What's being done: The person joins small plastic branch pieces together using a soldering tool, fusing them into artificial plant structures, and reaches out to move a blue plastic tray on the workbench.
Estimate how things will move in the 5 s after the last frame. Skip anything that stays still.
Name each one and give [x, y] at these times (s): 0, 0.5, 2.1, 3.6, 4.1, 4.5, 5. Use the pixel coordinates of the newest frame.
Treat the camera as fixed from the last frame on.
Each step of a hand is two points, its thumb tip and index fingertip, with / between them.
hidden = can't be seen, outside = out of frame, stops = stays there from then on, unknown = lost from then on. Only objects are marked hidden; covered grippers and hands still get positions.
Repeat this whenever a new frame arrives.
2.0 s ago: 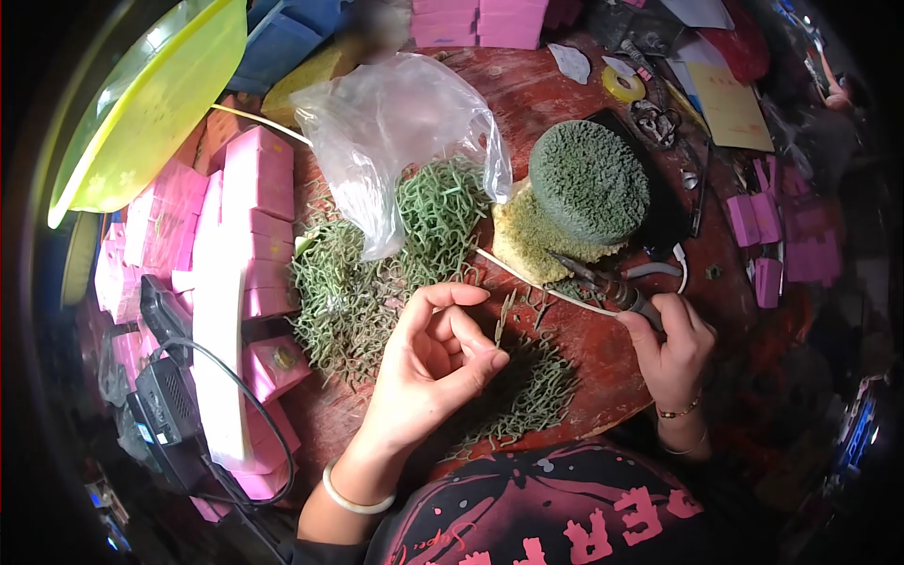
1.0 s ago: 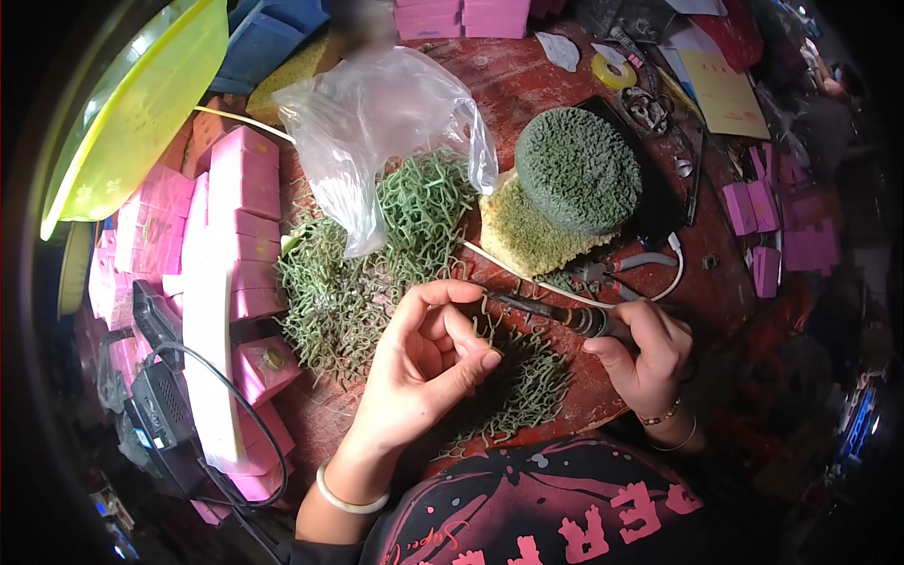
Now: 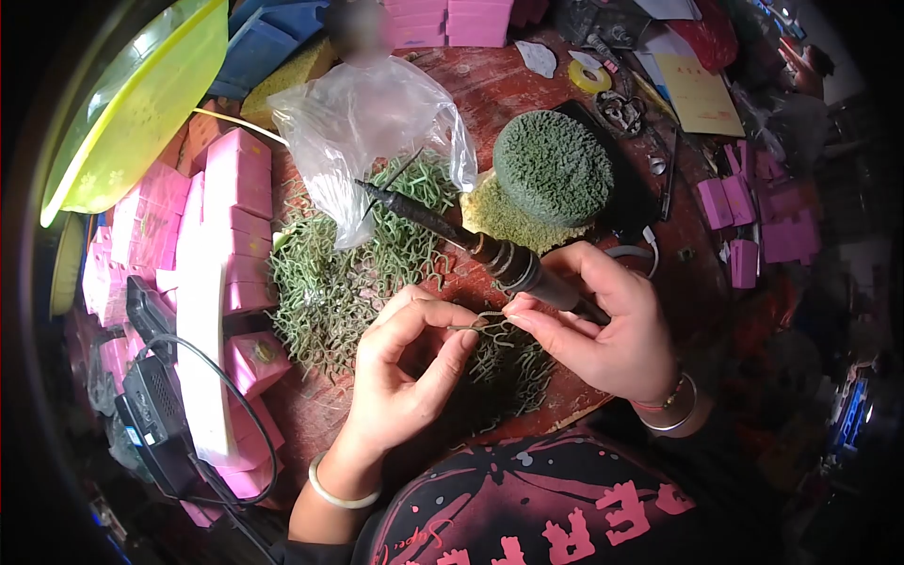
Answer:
black soldering iron: [494, 254] [494, 256] hidden [562, 252] [602, 283] [592, 283] [598, 276]
left hand: [470, 338]/[470, 326] [461, 336]/[461, 330] [463, 343]/[461, 335] [390, 292]/[372, 290] [434, 314]/[426, 299] [440, 319]/[434, 307] [430, 313]/[444, 280]

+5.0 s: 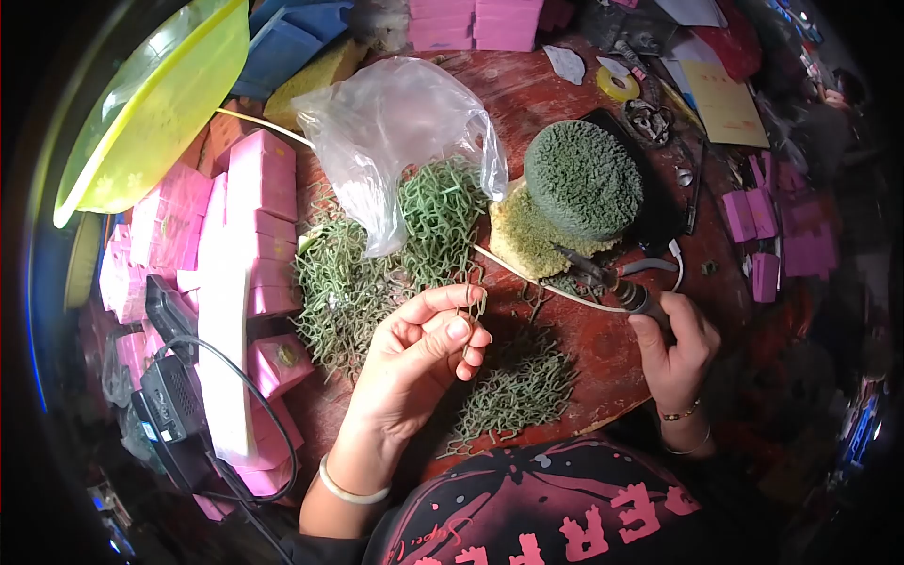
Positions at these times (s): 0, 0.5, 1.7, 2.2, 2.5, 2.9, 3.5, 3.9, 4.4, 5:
black soldering iron: [624, 291] [597, 324] [626, 318] [592, 325] [587, 326] [587, 327] [619, 292] [599, 304] [548, 280] [529, 293]
small green plastic branch: [475, 307] [472, 310] hidden [484, 309] [486, 313] [485, 312] [487, 317] [491, 321] [527, 343] [517, 348]
left hand: [459, 325]/[473, 291] [454, 325]/[472, 297] [471, 336]/[480, 304] [475, 334]/[484, 302] [476, 336]/[481, 304] [476, 336]/[481, 304] [495, 352]/[487, 301] [503, 356]/[493, 306] [511, 360]/[506, 351] [508, 360]/[499, 354]
right hand: [624, 315]/[652, 302] [594, 347]/[624, 316] [624, 343]/[651, 317] [592, 348]/[622, 320] [586, 351]/[621, 324] [588, 351]/[623, 328] [618, 317]/[656, 313] [596, 328]/[631, 320] [562, 341]/[569, 317] [552, 344]/[567, 328]

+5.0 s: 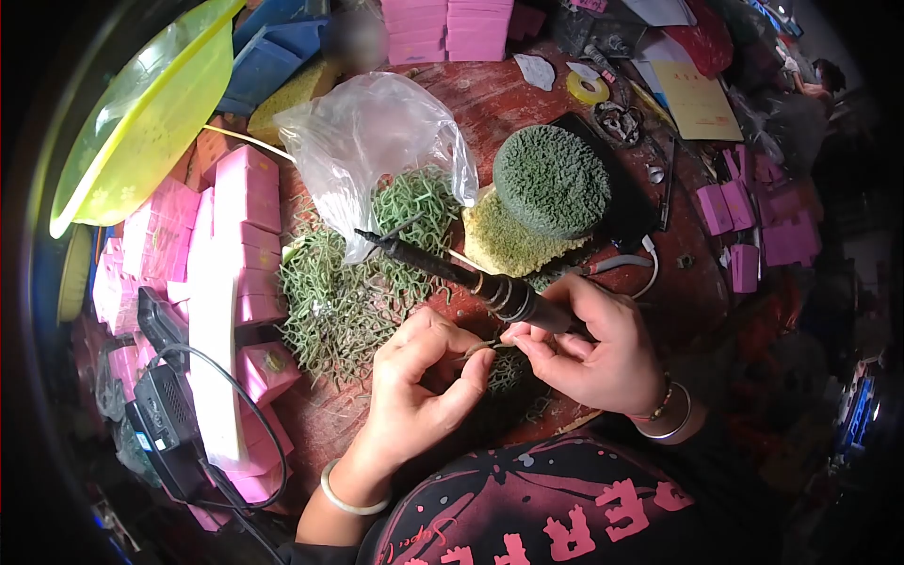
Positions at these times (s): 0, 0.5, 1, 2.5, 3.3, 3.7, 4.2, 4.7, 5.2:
black soldering iron: [500, 291] [503, 288] [496, 297] [561, 264] [574, 339] [568, 339] [570, 340] [571, 341] [578, 340]
left hand: [484, 357]/[475, 352] [484, 358]/[475, 352] [476, 359]/[470, 359] [485, 358]/[489, 335] [471, 344]/[474, 324] stops
right hand: [525, 339]/[538, 323] [526, 337]/[541, 323] [523, 339]/[538, 313] [564, 313]/[590, 296] [570, 362]/[614, 335] stops

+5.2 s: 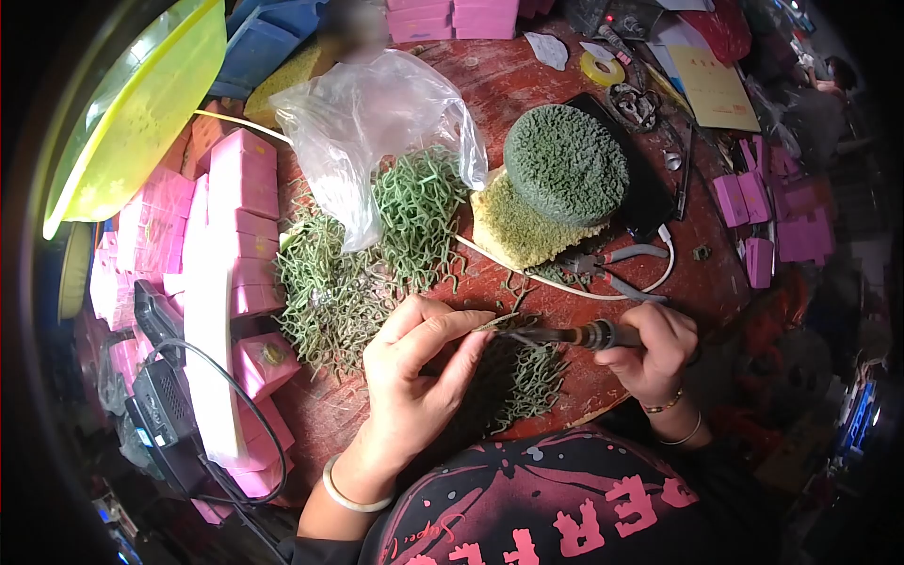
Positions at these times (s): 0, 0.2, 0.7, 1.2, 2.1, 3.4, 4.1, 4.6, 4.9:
black soldering iron: [592, 335] [623, 288] [581, 338] [574, 336] [577, 336] [580, 335] [612, 304] [582, 337] [580, 334]
right hand: [576, 358]/[625, 333] [622, 308]/[656, 306] [572, 361]/[625, 339] [570, 358]/[622, 339] [573, 358]/[624, 338] [573, 358]/[624, 339] [599, 324]/[642, 318] [574, 361]/[624, 336] [572, 360]/[624, 336]

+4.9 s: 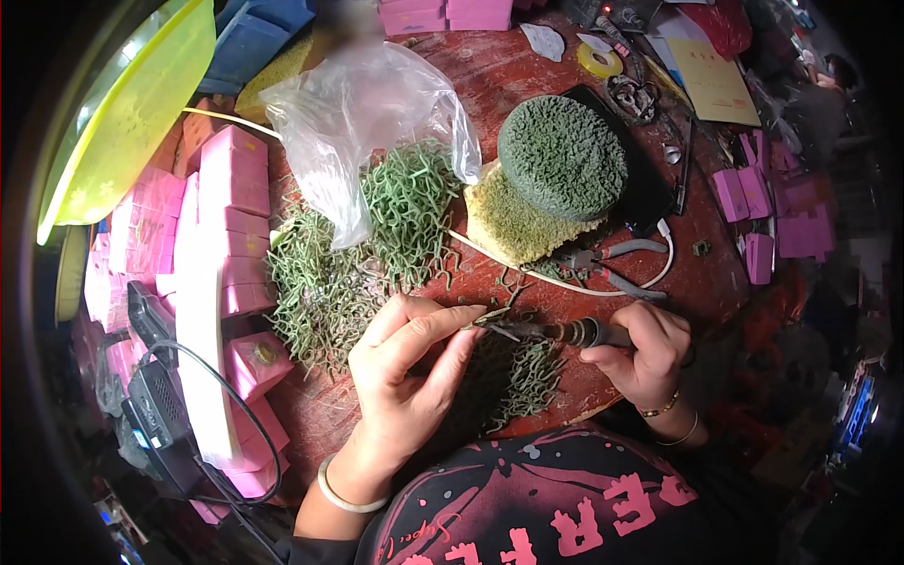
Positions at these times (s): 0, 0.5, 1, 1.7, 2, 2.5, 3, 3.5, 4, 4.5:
black soldering iron: [576, 332] [595, 333] [623, 276] [611, 302] [606, 301] [603, 298] [601, 298] [601, 297] [603, 290] [619, 279]
left hand: [469, 334]/[474, 308] [471, 332]/[475, 311] [466, 333]/[470, 311] [523, 396]/[523, 371] [410, 295]/[377, 281] [401, 303]/[392, 295] [443, 313]/[441, 265] [446, 321]/[452, 304] [438, 319]/[446, 311] [400, 307]/[383, 302]
right hand: [568, 358]/[622, 334] [576, 361]/[625, 333] [619, 295]/[656, 296] [612, 330]/[642, 312] [598, 329]/[638, 308] [595, 325]/[635, 309] [595, 324]/[635, 308] [595, 322]/[634, 307] [596, 317]/[635, 304] [612, 304]/[656, 310]

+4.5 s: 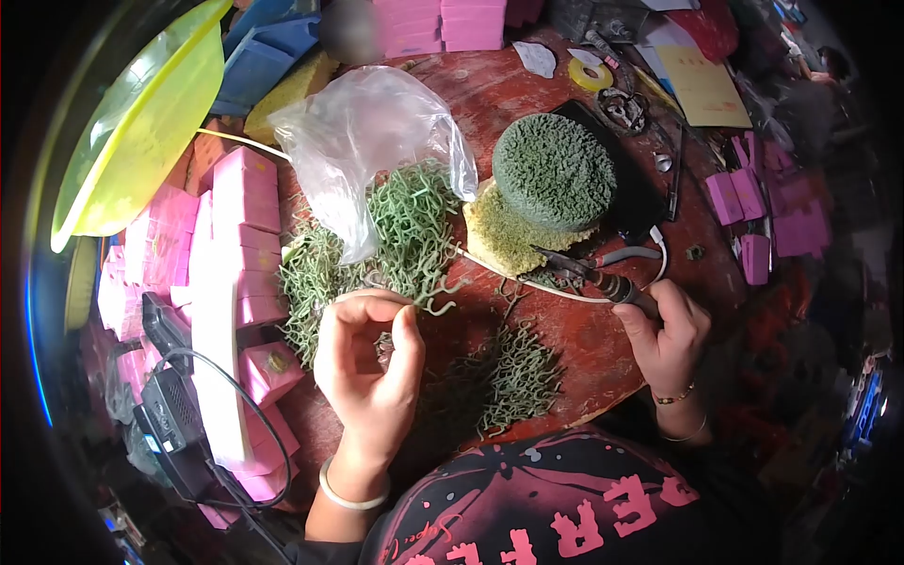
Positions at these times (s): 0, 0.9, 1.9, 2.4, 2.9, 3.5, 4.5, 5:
black soldering iron: [612, 285] [594, 321] [577, 320] [607, 302] [599, 297] [581, 313] [575, 316] [588, 282]
small green plastic branch: [438, 298] [464, 298] [466, 301] [460, 303] [456, 305] [467, 298] stops
left hand: [405, 316]/[389, 311] [439, 326]/[420, 318] [441, 327]/[423, 322] [427, 326]/[410, 324] [433, 332]/[429, 315] [441, 330]/[440, 310] unknown
right hand: [605, 308]/[649, 313] [586, 340]/[626, 317] [570, 345]/[618, 321] [603, 326]/[646, 314] [599, 319]/[646, 320] [577, 340]/[612, 311] [566, 340]/[609, 318] [591, 309]/[634, 305]

